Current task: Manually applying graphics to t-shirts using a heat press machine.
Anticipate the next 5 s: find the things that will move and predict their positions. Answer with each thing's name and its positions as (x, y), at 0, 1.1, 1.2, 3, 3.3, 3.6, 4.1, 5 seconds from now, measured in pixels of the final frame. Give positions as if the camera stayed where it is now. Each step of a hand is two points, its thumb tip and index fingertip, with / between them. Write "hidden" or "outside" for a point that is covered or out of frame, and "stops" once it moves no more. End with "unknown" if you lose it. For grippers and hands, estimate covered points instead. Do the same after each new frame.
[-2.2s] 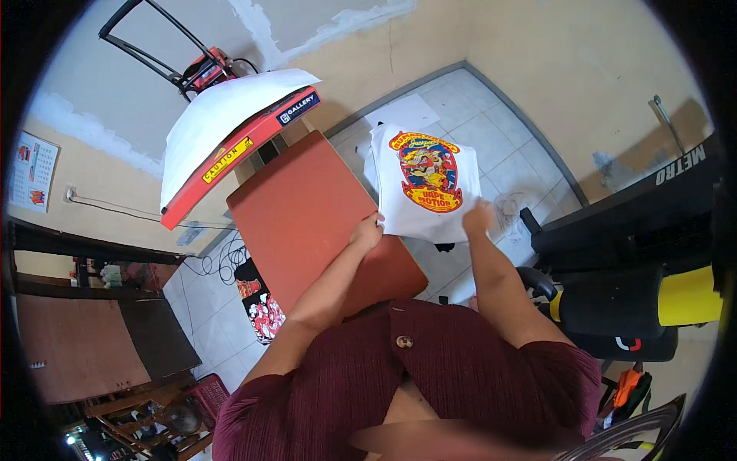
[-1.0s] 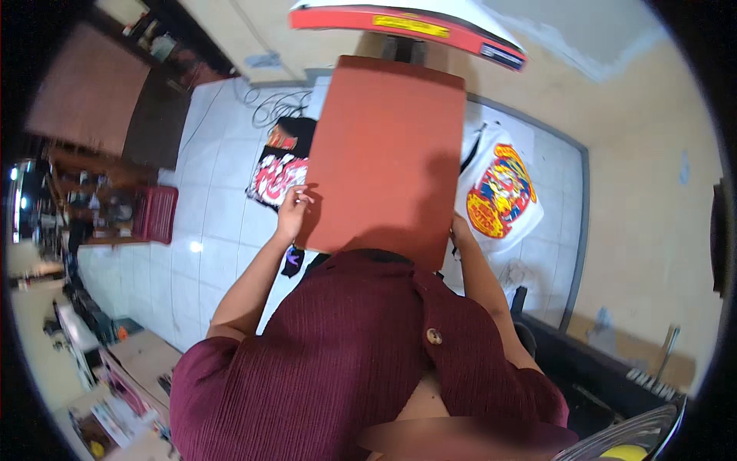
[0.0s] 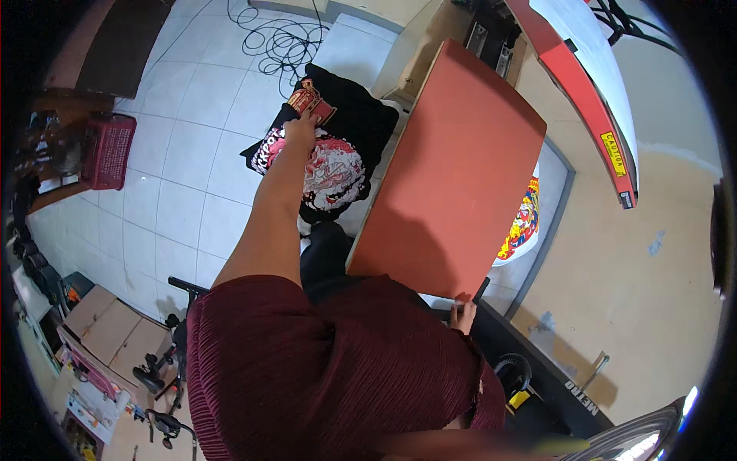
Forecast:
black fabric with pink dragon print: (326, 171) (500, 408) (505, 413) (550, 335) (449, 215) (453, 172) (459, 180) (455, 174)
left hand: (309, 129)/(314, 118) (443, 366)/(452, 354) (441, 368)/(449, 358) (529, 323)/(524, 291) (438, 109)/(438, 110) (448, 55)/(443, 54) (432, 132)/(423, 104) (384, 239)/(381, 235)
right hand: (454, 306)/(459, 303) (494, 357)/(497, 343) (508, 368)/(513, 355) (614, 303)/(622, 300) (528, 174)/(536, 172) (542, 123)/(547, 117) (503, 172)/(515, 169) (449, 254)/(449, 251)

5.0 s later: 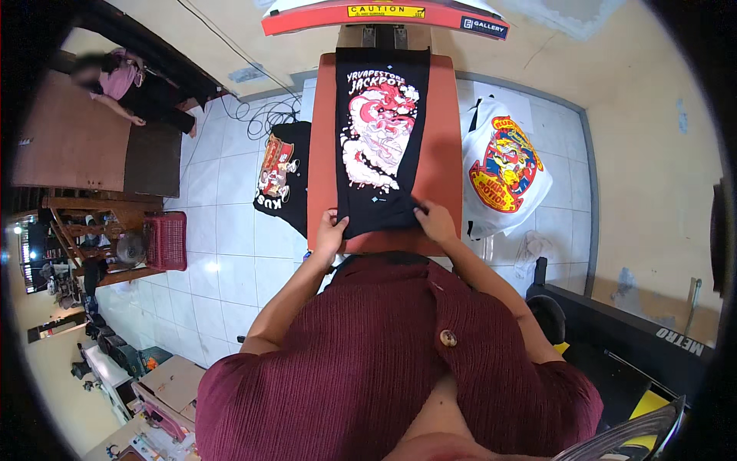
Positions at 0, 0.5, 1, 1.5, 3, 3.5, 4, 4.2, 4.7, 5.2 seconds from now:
large white paper sheet: (472, 5) (472, 5) (472, 5) (472, 5) (472, 5) (472, 5) (472, 5) (472, 5) (472, 5) outside
left hand: (345, 217)/(341, 214) (343, 220)/(344, 218) (326, 231)/(327, 238) (324, 239)/(320, 248) (328, 225)/(320, 204) unknown
right hand: (415, 211)/(422, 211) (440, 231)/(444, 228) (442, 237)/(442, 231) (450, 248)/(455, 241) (438, 218)/(450, 192) (447, 218)/(457, 195) (453, 219)/(458, 197) (454, 219)/(458, 198) (456, 219)/(462, 198) (438, 29)/(441, 7)

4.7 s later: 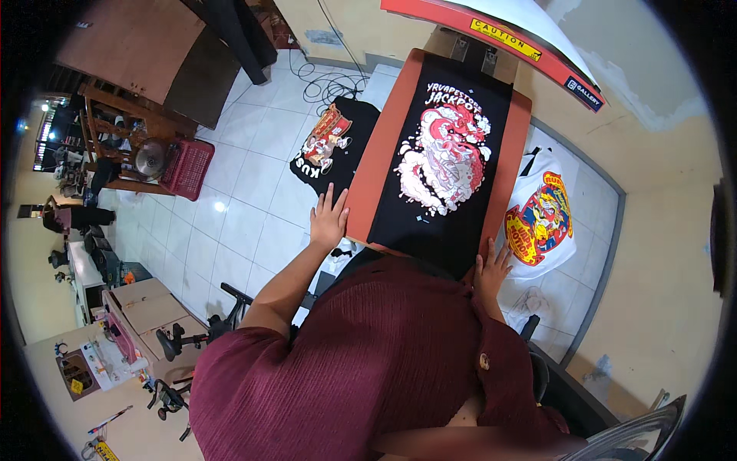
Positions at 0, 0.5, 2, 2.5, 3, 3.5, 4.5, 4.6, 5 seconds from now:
large white paper sheet: (518, 16) (491, 6) (568, 225) (444, 160) (443, 159) (446, 162) (441, 151) stops
left hand: (347, 209)/(345, 190) (374, 209)/(375, 184) (373, 216)/(379, 192) (359, 215)/(360, 191) (359, 216)/(365, 193) (371, 222)/(379, 206) unknown
right hand: (480, 256)/(493, 239) (549, 87)/(560, 69) (605, 270)/(608, 266) (495, 177)/(499, 175) (487, 186)/(505, 175) (488, 214)/(498, 198) (487, 217)/(495, 213) stops

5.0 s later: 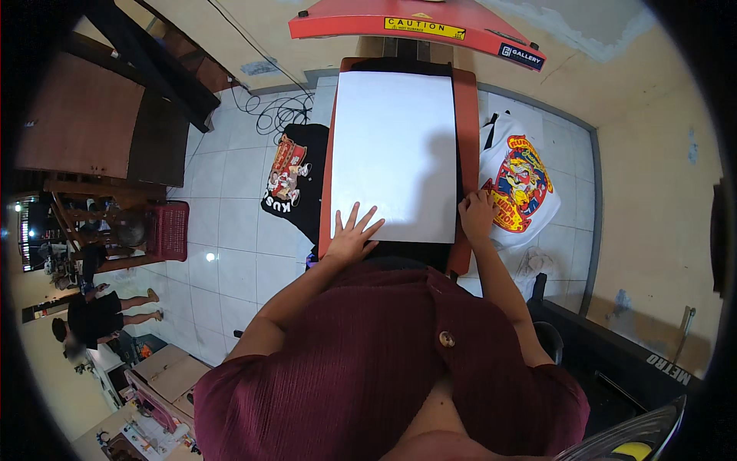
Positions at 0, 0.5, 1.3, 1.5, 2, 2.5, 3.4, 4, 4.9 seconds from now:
crumpled white rag: outside outside outside outside (415, 187) (439, 198) (394, 189) (395, 185) (443, 203)
right hand: (465, 201)/(471, 200) (466, 202)/(471, 200) outside outside (418, 201)/(413, 176) (441, 216)/(434, 197) (396, 204)/(386, 186) (395, 201)/(387, 184) (441, 222)/(442, 201)

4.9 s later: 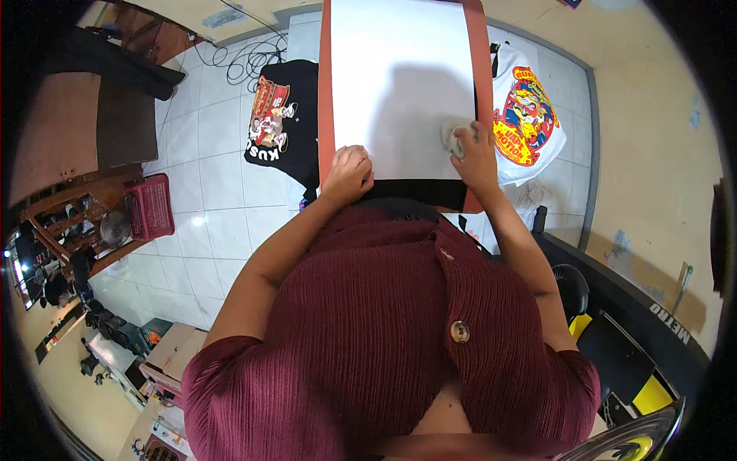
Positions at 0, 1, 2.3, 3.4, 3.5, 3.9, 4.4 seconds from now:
crumpled white rag: (456, 135) (443, 86) (439, 29) (363, 27) (355, 8) (349, 87) (394, 115)
left hand: (371, 173)/(370, 164) (366, 177)/(370, 165) (371, 183)/(370, 174) (372, 181)/(370, 175) (371, 181)/(370, 173) (372, 180)/(370, 167) (352, 172)/(354, 159)
right hand: (457, 155)/(457, 133) (451, 104)/(446, 89) (443, 45)/(444, 33) (370, 35)/(355, 18) (360, 20)/(348, 2) (358, 101)/(339, 95) (399, 139)/(388, 119)

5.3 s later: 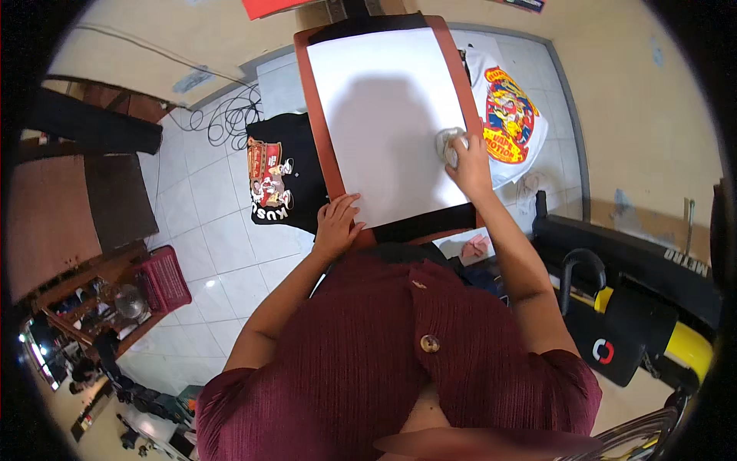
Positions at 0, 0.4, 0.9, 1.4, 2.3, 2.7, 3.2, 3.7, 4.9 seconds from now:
large white paper sheet: (391, 122) (391, 122) (391, 122) (391, 122) (391, 122) (391, 122) (388, 122) (427, 126) outside
crumpled white rag: (449, 145) (432, 39) (338, 80) (374, 203) outside outside outside stops
left hand: (363, 226)/(357, 212) (360, 224)/(327, 203) (358, 225)/(348, 219) (356, 224)/(351, 211) (353, 221)/(347, 216) (348, 251)/(345, 246) (344, 209)/(322, 200) (362, 215)/(355, 189) (314, 149)/(346, 125)
right hand: (451, 166)/(451, 142) (431, 48)/(431, 30) (350, 94)/(331, 82) (394, 231)/(375, 223) outside outside (460, 168)/(482, 148) (512, 157)/(514, 148) (586, 70)/(580, 50)

